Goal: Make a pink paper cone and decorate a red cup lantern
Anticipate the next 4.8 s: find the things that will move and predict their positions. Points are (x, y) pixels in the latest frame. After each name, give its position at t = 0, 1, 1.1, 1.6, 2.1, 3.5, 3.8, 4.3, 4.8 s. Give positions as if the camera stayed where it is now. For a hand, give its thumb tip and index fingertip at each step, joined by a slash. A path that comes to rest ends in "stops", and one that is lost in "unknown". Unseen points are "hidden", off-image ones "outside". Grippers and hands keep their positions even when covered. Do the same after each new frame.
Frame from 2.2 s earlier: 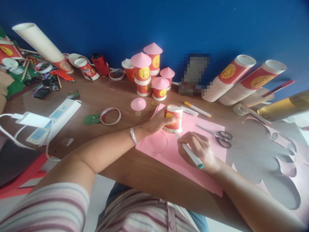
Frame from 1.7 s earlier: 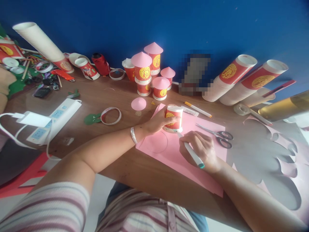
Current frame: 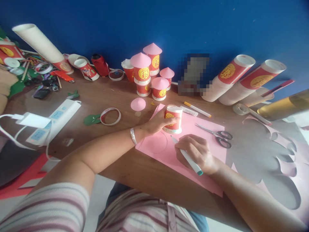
white marker with green end: (188, 158) (188, 155) (188, 156) (189, 157) (190, 152) (189, 155) (188, 154) (187, 153) (188, 157)
left hand: (180, 120)/(177, 114) (176, 110)/(178, 107) (175, 110)/(177, 107) (180, 116)/(177, 107) (180, 116)/(180, 112) (180, 118)/(179, 112) (180, 118)/(179, 112) (181, 121)/(179, 112) (179, 119)/(178, 111)

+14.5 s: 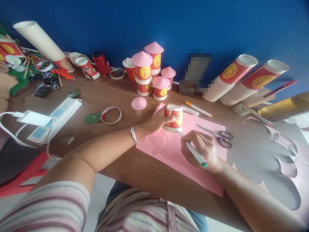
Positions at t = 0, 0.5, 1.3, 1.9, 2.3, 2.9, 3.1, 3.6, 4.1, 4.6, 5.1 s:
white marker with green end: (194, 151) (192, 153) (190, 152) (189, 158) (198, 138) (195, 128) (192, 132) (200, 127) (195, 122) (198, 130) (203, 133)
left hand: (182, 118)/(179, 116) (182, 117)/(180, 116) (183, 118)/(181, 114) (183, 118)/(180, 115) (178, 114)/(177, 110) (174, 112)/(180, 105) (177, 113)/(178, 102) (176, 112)/(180, 110) (176, 115)/(182, 102) (176, 114)/(182, 106) (180, 119)/(181, 108)
right hand: (187, 140)/(185, 145) (184, 142)/(181, 146) (182, 141)/(179, 145) (181, 146)/(177, 151) (189, 135)/(184, 132) (189, 128)/(186, 128) (188, 130)/(183, 131) (190, 125)/(189, 120) (187, 123)/(186, 116) (190, 125)/(188, 117) (196, 124)/(194, 122)

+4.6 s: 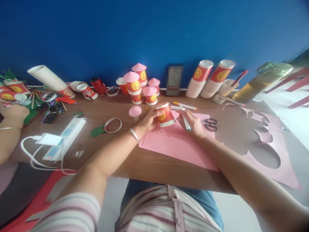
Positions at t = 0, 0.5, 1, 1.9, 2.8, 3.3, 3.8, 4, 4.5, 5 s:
white marker with green end: (185, 121) (190, 122) (194, 122) (181, 140) stops
left hand: (165, 111)/(168, 105) (168, 114)/(169, 107) (167, 113)/(168, 112) (161, 109)/(166, 106) (168, 112)/(165, 111) (168, 113)/(165, 111) (168, 114)/(166, 109) (169, 114)/(167, 110) stops
right hand: (179, 118)/(175, 112) (183, 117)/(181, 116) (184, 117)/(186, 117) (173, 133)/(171, 133) stops

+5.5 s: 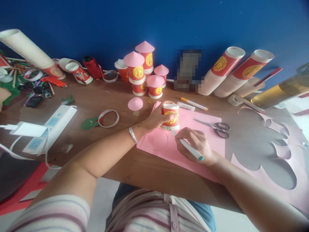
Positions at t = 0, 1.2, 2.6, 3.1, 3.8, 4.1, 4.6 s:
white marker with green end: (188, 146) (189, 147) (191, 146) (195, 147) stops

